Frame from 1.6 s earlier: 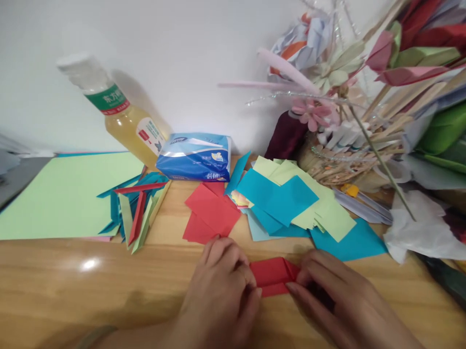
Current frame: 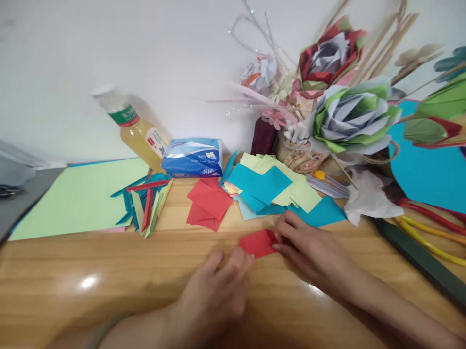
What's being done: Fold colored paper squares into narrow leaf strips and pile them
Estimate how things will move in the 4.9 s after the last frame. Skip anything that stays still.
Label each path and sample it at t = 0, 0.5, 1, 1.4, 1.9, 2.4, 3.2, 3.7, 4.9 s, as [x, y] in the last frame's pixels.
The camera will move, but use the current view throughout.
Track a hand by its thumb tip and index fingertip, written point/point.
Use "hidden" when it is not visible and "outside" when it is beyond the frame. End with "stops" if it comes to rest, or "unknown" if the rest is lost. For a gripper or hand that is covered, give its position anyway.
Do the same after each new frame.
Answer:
folded red paper: [258, 243] [258, 245] [249, 258] [254, 261] [257, 261] [260, 254] [261, 246] [259, 247] [253, 249]
left hand: [244, 274]/[251, 262] [240, 269]/[243, 263] [235, 254]/[242, 234] [247, 258]/[250, 248] [250, 276]/[251, 243] [248, 263]/[248, 261] [244, 249]/[246, 258] [242, 246]/[240, 253] [243, 276]/[258, 257]
right hand: [280, 239]/[280, 245] [287, 241]/[282, 247] [291, 301]/[264, 304] [278, 259]/[260, 247] [276, 269]/[260, 254] [281, 260]/[269, 252] [278, 247]/[277, 256] [277, 244]/[280, 254] [266, 278]/[255, 242]

